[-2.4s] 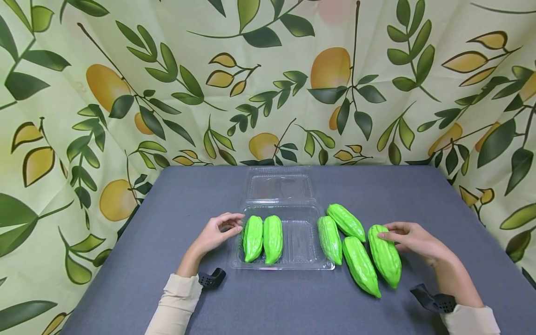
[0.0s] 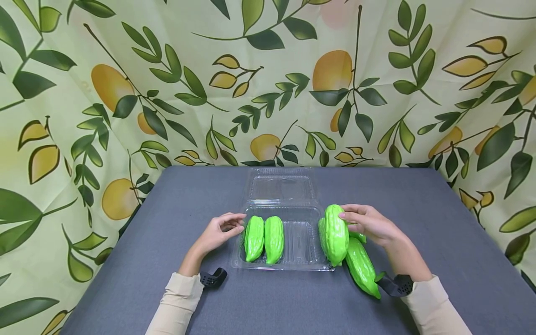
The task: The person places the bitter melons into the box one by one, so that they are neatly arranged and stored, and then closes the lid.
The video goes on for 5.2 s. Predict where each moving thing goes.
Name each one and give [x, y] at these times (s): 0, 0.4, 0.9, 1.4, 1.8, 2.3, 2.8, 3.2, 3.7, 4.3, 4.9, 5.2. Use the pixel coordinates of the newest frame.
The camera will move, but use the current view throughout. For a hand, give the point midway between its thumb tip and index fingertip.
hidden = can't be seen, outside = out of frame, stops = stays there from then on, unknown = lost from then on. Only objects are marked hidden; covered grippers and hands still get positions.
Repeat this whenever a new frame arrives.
green bitter melon: [336, 235] [328, 235] [318, 235] [307, 235] [299, 236] [295, 239] stops
right hand: [342, 214] [333, 215] [324, 215] [314, 215] [304, 218] [302, 221] [301, 225] [301, 230] [305, 230] [329, 228] [353, 228] [360, 234]

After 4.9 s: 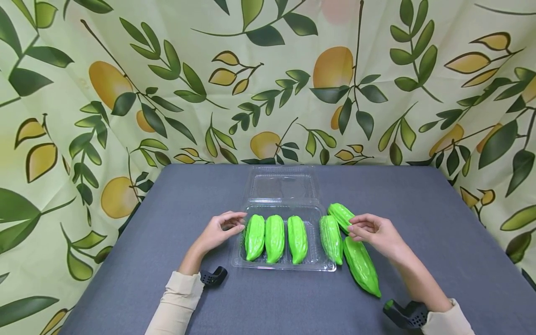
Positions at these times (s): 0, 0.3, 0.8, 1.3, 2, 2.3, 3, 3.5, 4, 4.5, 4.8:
green bitter melon: [343, 218] [343, 218] [343, 218] [343, 218] [343, 218] [349, 221] [352, 218] [356, 213] [353, 215] [347, 218] [344, 221]
right hand: [353, 227] [361, 233] [370, 216] [357, 209] [346, 208] [343, 210] [349, 205] [356, 199] [355, 199] [350, 201] [347, 202]

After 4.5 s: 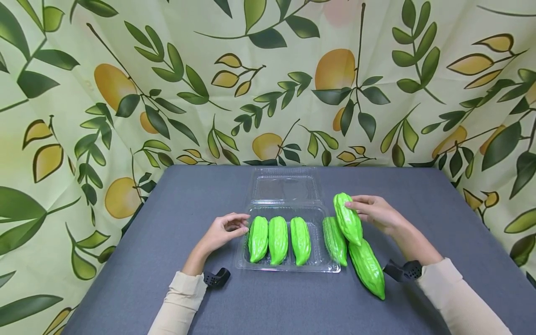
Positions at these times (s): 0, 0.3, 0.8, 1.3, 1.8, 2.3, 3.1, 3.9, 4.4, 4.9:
green bitter melon: [348, 219] [345, 221] [340, 224] [333, 227] [328, 229] [323, 230] [319, 232] [317, 237] stops
right hand: [352, 202] [348, 203] [343, 206] [338, 208] [334, 210] [328, 212] [324, 217] [320, 221] [321, 223] [328, 225]

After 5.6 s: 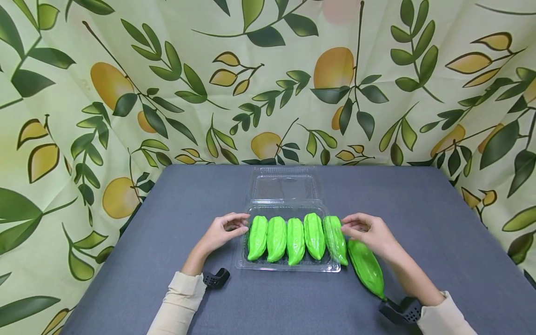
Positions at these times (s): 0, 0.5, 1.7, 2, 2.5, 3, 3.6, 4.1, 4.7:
green bitter melon: [367, 267] [367, 267] [367, 267] [366, 266] [365, 267] [367, 267] [367, 263] [366, 258] [363, 250]
right hand: [346, 227] [359, 228] [366, 240] [365, 243] [363, 246] [363, 247] [366, 241] [365, 236] [363, 229]

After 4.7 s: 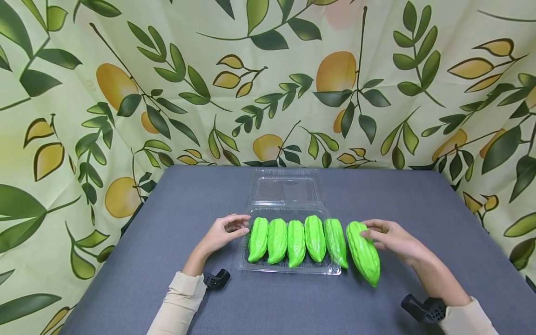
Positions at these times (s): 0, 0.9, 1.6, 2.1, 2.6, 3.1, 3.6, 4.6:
green bitter melon: [363, 253] [347, 242] [336, 237] [330, 236] [321, 236] [312, 233] [301, 232] [283, 232]
right hand: [364, 232] [349, 219] [339, 214] [332, 214] [325, 214] [317, 213] [307, 211] [289, 214]

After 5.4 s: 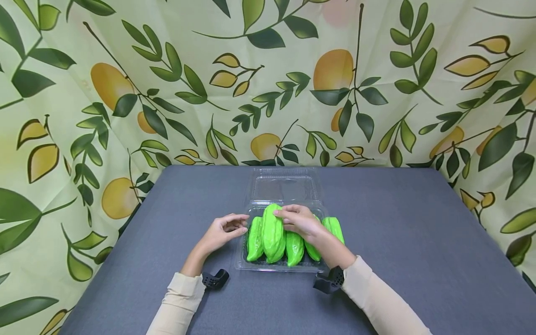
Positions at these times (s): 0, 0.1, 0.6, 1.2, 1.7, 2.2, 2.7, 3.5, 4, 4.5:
right hand: [280, 213] [279, 213] [274, 214] [275, 216] [283, 219] [294, 223] [317, 223] [341, 217] [345, 221] [341, 227]

